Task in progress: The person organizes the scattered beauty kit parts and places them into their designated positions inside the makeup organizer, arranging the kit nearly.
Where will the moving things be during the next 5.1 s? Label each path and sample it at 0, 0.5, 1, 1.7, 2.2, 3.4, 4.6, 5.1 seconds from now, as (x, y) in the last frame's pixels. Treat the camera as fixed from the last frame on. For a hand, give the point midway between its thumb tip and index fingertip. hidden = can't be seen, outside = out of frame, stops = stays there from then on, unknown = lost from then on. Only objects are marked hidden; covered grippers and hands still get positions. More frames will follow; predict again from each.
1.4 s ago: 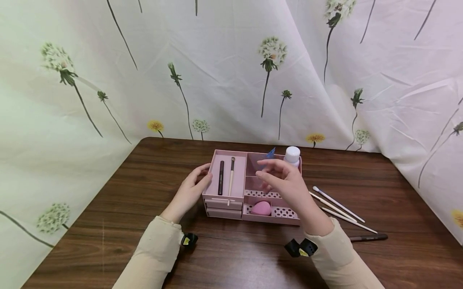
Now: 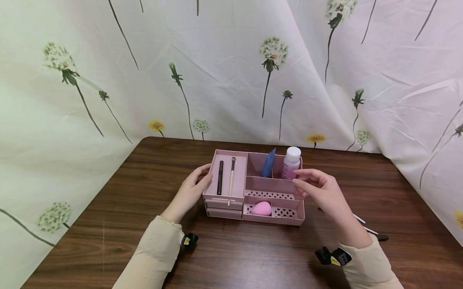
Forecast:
pale lavender makeup brush: (357, 218) (357, 218) (357, 218) (357, 218) (357, 218) (337, 205) (338, 204) (337, 197)
right hand: (283, 178) (287, 180) (289, 183) (305, 182) (313, 189) (321, 201) (320, 203) (318, 194)

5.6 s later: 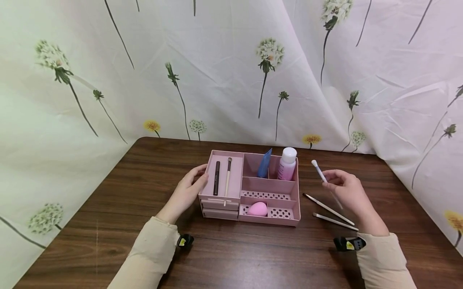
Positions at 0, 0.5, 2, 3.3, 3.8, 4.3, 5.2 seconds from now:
pale lavender makeup brush: (327, 184) (323, 179) (279, 170) (236, 165) (236, 169) (238, 170) (233, 175)
right hand: (313, 179) (310, 173) (266, 167) (225, 156) (223, 164) stops

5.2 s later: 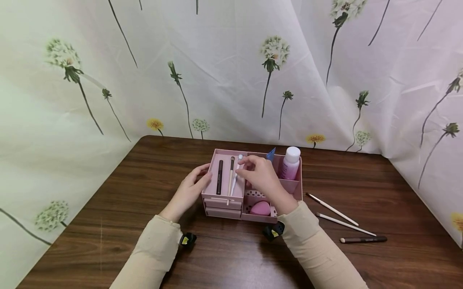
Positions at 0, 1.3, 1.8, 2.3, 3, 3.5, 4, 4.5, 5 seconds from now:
right hand: (228, 168) (257, 180) (264, 187) (271, 185) (295, 179) (306, 185) (306, 199) (310, 206) (308, 204)

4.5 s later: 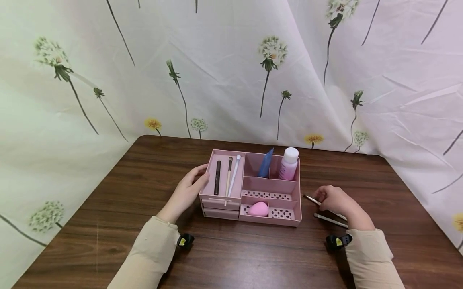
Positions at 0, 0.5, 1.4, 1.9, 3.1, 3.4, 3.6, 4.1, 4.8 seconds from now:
cream makeup brush with brown tip: (328, 210) (328, 209) (327, 203) (318, 197) (289, 194) (280, 195) (272, 193) (252, 182) (233, 169)
right hand: (309, 205) (307, 202) (304, 193) (299, 184) (279, 178) (269, 178) (262, 175) (244, 161) (226, 151)

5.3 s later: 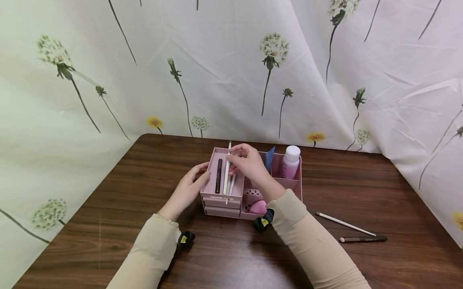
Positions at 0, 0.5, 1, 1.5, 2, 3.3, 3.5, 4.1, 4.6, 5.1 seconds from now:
right hand: (218, 154) (216, 156) (214, 158) (217, 155) (220, 160) (243, 174) (246, 172) (258, 167) (266, 163) (279, 157)

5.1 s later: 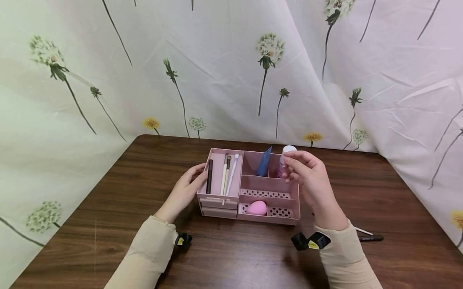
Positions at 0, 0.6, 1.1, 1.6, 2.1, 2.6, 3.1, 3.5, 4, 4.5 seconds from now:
white makeup brush with black tip: (362, 230) (362, 230) (362, 230) (362, 230) (362, 230) (362, 230) (362, 230) (339, 224) (339, 225) (332, 212)
right hand: (276, 157) (303, 150) (315, 156) (320, 171) (320, 185) (319, 198) (318, 214) (321, 219) (321, 219) (316, 203)

